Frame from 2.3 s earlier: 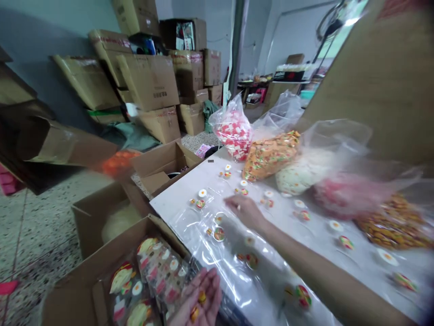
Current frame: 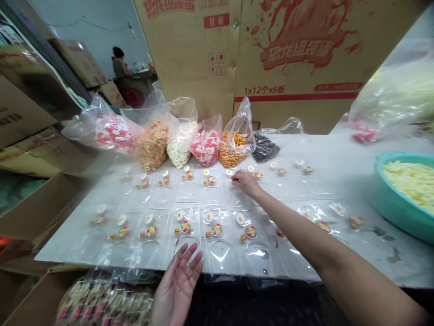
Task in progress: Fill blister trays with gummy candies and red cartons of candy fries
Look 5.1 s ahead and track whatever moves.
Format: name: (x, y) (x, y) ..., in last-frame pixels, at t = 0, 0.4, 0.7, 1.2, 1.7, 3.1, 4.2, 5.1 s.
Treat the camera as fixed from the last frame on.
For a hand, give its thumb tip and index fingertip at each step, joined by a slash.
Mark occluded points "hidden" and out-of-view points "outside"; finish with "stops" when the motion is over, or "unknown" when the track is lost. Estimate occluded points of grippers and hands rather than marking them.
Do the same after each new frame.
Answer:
handful of orange burger gummies: hidden hidden hidden hidden (248, 137) (242, 244) (262, 231) (256, 231)
right hand: (237, 181)/(232, 180) (232, 184)/(229, 186) (240, 143)/(235, 143) unknown

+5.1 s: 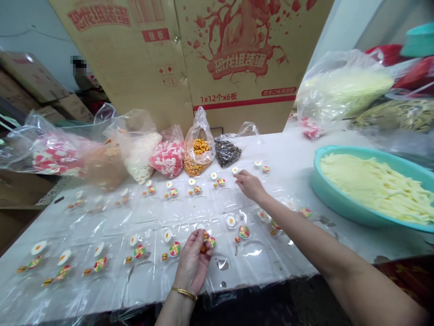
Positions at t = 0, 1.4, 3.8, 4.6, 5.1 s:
handful of orange burger gummies: (205, 244) (204, 232) hidden hidden hidden
handful of brown cola gummies: hidden hidden (203, 245) (198, 280) (195, 324)
left hand: (203, 231)/(202, 232) (202, 233)/(200, 228) (203, 229)/(205, 226) (190, 264)/(197, 261) (190, 300)/(197, 296)
right hand: (233, 185)/(230, 183) (257, 172)/(256, 173) (203, 257)/(197, 254) (249, 262)/(243, 257) (241, 280)/(237, 278)

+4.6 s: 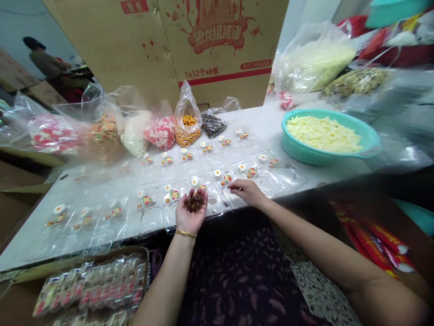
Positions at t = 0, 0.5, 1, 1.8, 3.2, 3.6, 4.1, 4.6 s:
handful of brown cola gummies: (194, 202) (194, 225) (195, 221) (205, 219) (209, 203) (205, 206) (200, 210) (196, 206)
left hand: (188, 195)/(192, 190) (190, 215)/(195, 211) (191, 213)/(195, 206) (201, 209)/(205, 203) (206, 194)/(210, 188) (202, 198)/(206, 193) (197, 202)/(201, 196) (193, 198)/(196, 191)
right hand: (230, 190)/(226, 189) (226, 203)/(224, 205) (272, 159)/(272, 160) (273, 153)/(268, 152) (216, 198)/(212, 198) (229, 175)/(227, 177) (224, 166)/(221, 170) (206, 198)/(201, 197)

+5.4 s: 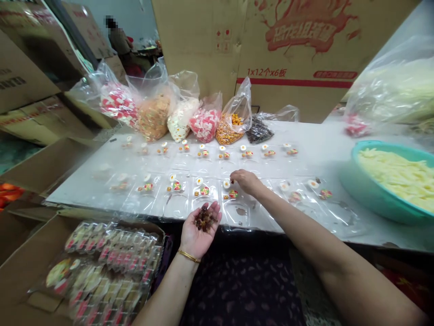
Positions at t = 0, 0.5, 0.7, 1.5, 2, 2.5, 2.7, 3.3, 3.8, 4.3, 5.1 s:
handful of brown cola gummies: (204, 219) (197, 213) (187, 220) (174, 219) (151, 228) (136, 225) (135, 227) (123, 228) (114, 234) stops
left hand: (202, 210)/(207, 203) (194, 205)/(199, 200) (184, 210)/(189, 204) (172, 209)/(174, 203) (149, 217)/(156, 209) (134, 216)/(142, 205) (133, 216)/(141, 206) (121, 217)/(130, 207) (113, 223)/(121, 212) stops
right hand: (237, 178)/(231, 182) (211, 209)/(208, 208) (215, 182)/(211, 185) (180, 205)/(175, 208) (180, 174)/(181, 175) (179, 173)/(178, 175) (157, 192)/(154, 191) (148, 189)/(149, 190) (155, 169)/(154, 172) (157, 166)/(154, 165) (154, 168)/(150, 170)

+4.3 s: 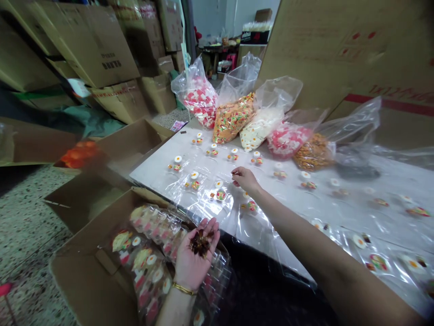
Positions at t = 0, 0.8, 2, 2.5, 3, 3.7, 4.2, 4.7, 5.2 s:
handful of brown cola gummies: (200, 244) (200, 244) (201, 227) (202, 224) (196, 223) (177, 234) (179, 218) (180, 215) (164, 227)
brown cola bottle gummy: hidden hidden hidden hidden (202, 214) (203, 174) stops
left hand: (198, 230)/(205, 219) (198, 233)/(205, 220) (198, 219)/(205, 209) (200, 213)/(207, 204) (193, 213)/(199, 202) (174, 224)/(180, 211) (174, 209)/(180, 198) (176, 206)/(179, 196) (160, 218)/(165, 207)
right hand: (234, 176)/(231, 173) (232, 177)/(227, 178) (229, 183)/(227, 184) (233, 187)/(226, 185) (213, 207)/(205, 210) (206, 172)/(203, 174) (188, 205)/(182, 206) (187, 200)/(183, 206) (188, 156)/(187, 160)

